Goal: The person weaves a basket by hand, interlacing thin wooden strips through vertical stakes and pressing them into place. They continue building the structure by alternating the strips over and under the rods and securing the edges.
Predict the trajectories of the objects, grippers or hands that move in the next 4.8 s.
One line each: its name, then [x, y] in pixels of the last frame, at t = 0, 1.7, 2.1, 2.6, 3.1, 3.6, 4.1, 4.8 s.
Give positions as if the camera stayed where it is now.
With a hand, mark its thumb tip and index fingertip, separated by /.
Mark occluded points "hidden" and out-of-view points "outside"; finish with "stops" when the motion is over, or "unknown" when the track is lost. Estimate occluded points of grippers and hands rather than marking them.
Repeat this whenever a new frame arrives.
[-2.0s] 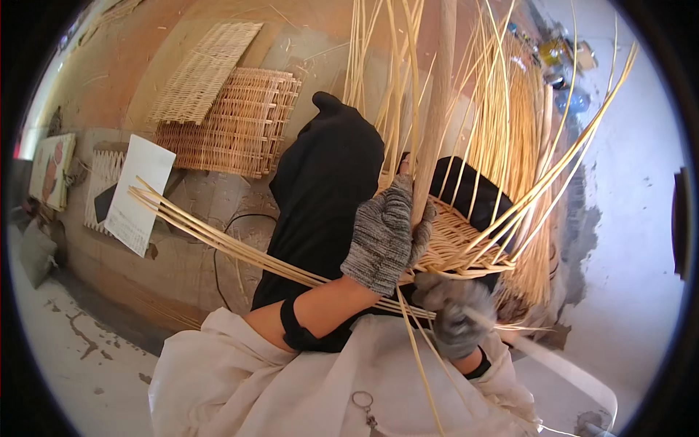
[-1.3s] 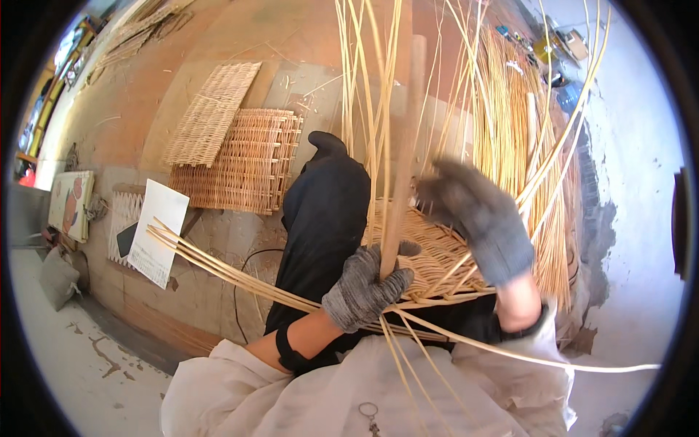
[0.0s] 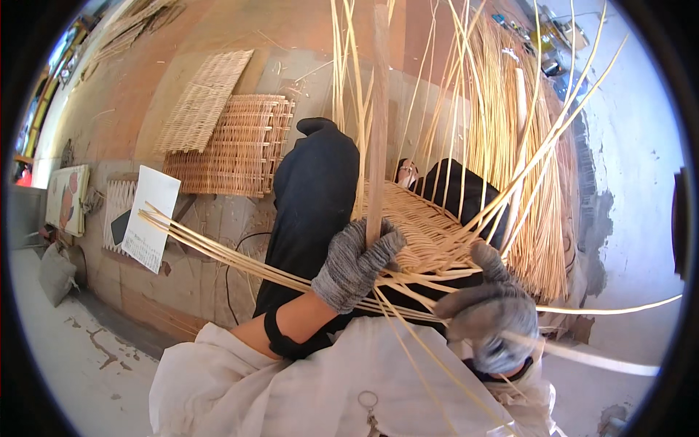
wicker basket with upright stakes: [421, 229] [392, 213] [408, 220] [416, 226] [417, 220] [410, 217] [401, 206] [404, 198]
left hand: [399, 236]/[398, 239] [390, 261]/[380, 252] [392, 261]/[387, 251] [387, 294]/[387, 262] [396, 271]/[373, 264] [395, 260]/[371, 253] [348, 218]/[353, 229] [407, 227]/[399, 227]
right hand: [460, 339]/[462, 323] [423, 260]/[426, 253] [411, 271]/[414, 240] [427, 291]/[437, 270] [459, 177]/[472, 138] [420, 248]/[432, 212] [408, 268]/[413, 243] [436, 291]/[426, 286]

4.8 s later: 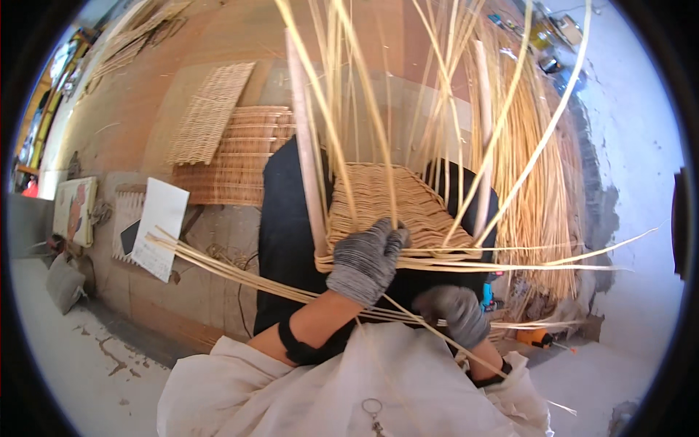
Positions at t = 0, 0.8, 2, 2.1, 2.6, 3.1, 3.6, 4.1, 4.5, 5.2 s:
wicker basket with upright stakes: [395, 208] [390, 210] [411, 193] [395, 187] [415, 206] [386, 191] [382, 202] [403, 206] [386, 202] [389, 197]
left hand: [399, 237]/[391, 237] [410, 258]/[401, 249] [439, 210]/[400, 169] [432, 201]/[401, 186] [433, 203]/[426, 167] [432, 230]/[430, 204] [410, 261]/[428, 230] [423, 230]/[431, 193] [302, 186]/[319, 188] [329, 236]/[339, 209]
right hand: [428, 301]/[420, 295] [474, 215]/[475, 175] [414, 241]/[432, 221] [408, 242]/[428, 219] [494, 240]/[469, 247] [462, 146]/[464, 107] [449, 222]/[460, 206] [446, 256]/[466, 251] [446, 255]/[468, 241] [420, 248]/[453, 225]

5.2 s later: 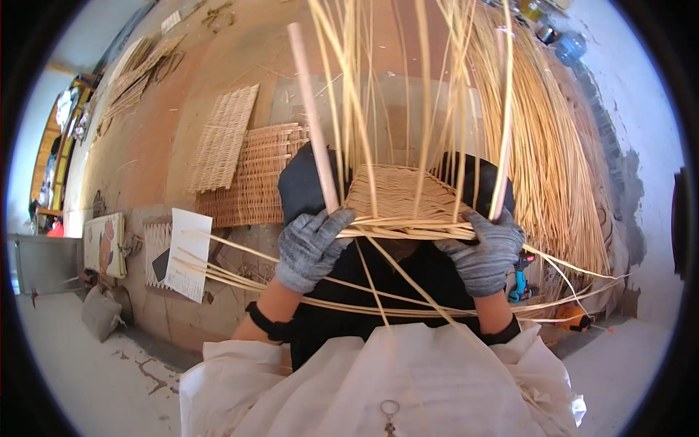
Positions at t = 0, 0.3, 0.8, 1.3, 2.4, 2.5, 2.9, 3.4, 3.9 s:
wicker basket with upright stakes: [402, 197] [404, 201] [430, 201] [430, 204] [403, 207] stops
bundle of spare willow strips: [360, 309] [360, 309] [360, 309] [360, 309] [369, 320] [386, 314] [422, 313] [360, 317] [360, 317]
single long willow strip: [344, 283] [344, 283] [344, 283] [344, 283] [419, 300] [427, 302] [505, 297] [560, 261] [532, 292]
left hand: [347, 243]/[352, 216] [355, 252]/[362, 219] [363, 255]/[371, 229] [360, 266]/[376, 238] [280, 322]/[284, 305] [300, 312]/[305, 291] [386, 311]/[396, 293] [443, 265]/[450, 247] [460, 328]/[479, 309]
right hand: [438, 244]/[469, 217] [476, 203]/[495, 162] [328, 134]/[342, 138] [323, 158]/[337, 160] [460, 324]/[458, 312] [439, 345]/[435, 330] [564, 274]/[544, 293] [601, 293]/[593, 285] [564, 295]/[561, 296]

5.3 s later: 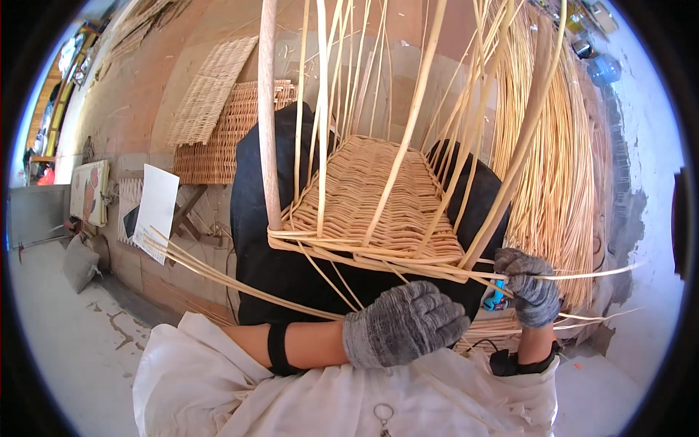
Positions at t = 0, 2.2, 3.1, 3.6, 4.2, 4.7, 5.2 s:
wicker basket with upright stakes: [374, 202] [334, 246] [309, 230] [291, 220] [312, 228] [316, 233] [305, 223]
single long willow strip: [508, 276] [476, 225] hidden hidden hidden hidden hidden
left hand: [438, 338]/[461, 321] [263, 237]/[298, 215] [252, 165]/[277, 187] [263, 250]/[284, 230] [270, 236]/[269, 237] [272, 236]/[263, 237] [237, 279]/[268, 243]
right hand: [509, 284]/[505, 277] [393, 252]/[406, 231] [296, 222]/[306, 225] [329, 183]/[333, 173] [258, 151]/[253, 148] [303, 228]/[312, 216] [318, 269]/[310, 236]

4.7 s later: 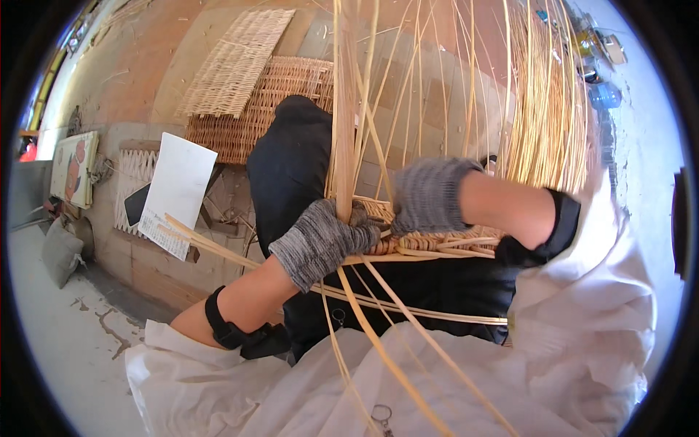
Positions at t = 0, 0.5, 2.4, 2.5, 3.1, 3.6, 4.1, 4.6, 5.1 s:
wicker basket with upright stakes: [437, 235] [439, 227] [454, 228] [454, 233] [442, 216] [445, 216] [443, 218] [451, 217] [461, 217]
left hand: [379, 235]/[364, 235] [361, 286]/[379, 243] [330, 243]/[324, 224] [331, 233]/[326, 210] [343, 240]/[315, 199] [350, 212]/[332, 165] [414, 244]/[422, 192] [419, 244]/[424, 213] [462, 252]/[465, 189]
right hand: [405, 227]/[408, 215] [416, 268]/[417, 237] [407, 280]/[417, 260] [410, 271]/[421, 251] [473, 289]/[488, 258] [487, 237]/[477, 236] [444, 112]/[466, 79] [500, 258]/[480, 250] [492, 141]/[496, 116]

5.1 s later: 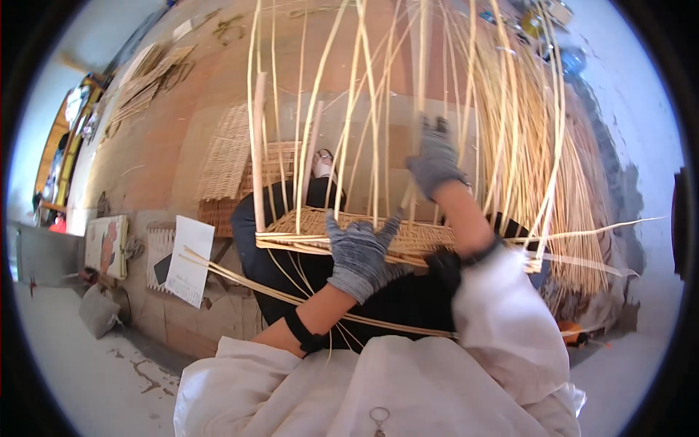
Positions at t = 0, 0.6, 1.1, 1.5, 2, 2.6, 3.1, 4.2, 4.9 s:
wicker basket with upright stakes: [399, 238] [411, 242] [414, 242] [415, 240] [437, 239] [439, 243] [433, 238] [421, 237] [454, 243]
left hand: [410, 270]/[396, 213] [393, 262]/[393, 232] [397, 279]/[403, 230] [419, 262]/[424, 227] [441, 256]/[437, 234] [433, 243]/[422, 230] [455, 210]/[430, 210] [460, 267]/[456, 217] [463, 278]/[460, 255]
right hand: [416, 163]/[414, 139] [456, 234]/[434, 238] [480, 202]/[483, 190] [475, 243]/[479, 223] [508, 247]/[510, 241] [461, 263]/[482, 233] [445, 258]/[463, 244] [486, 148]/[499, 127] [508, 255]/[488, 257]

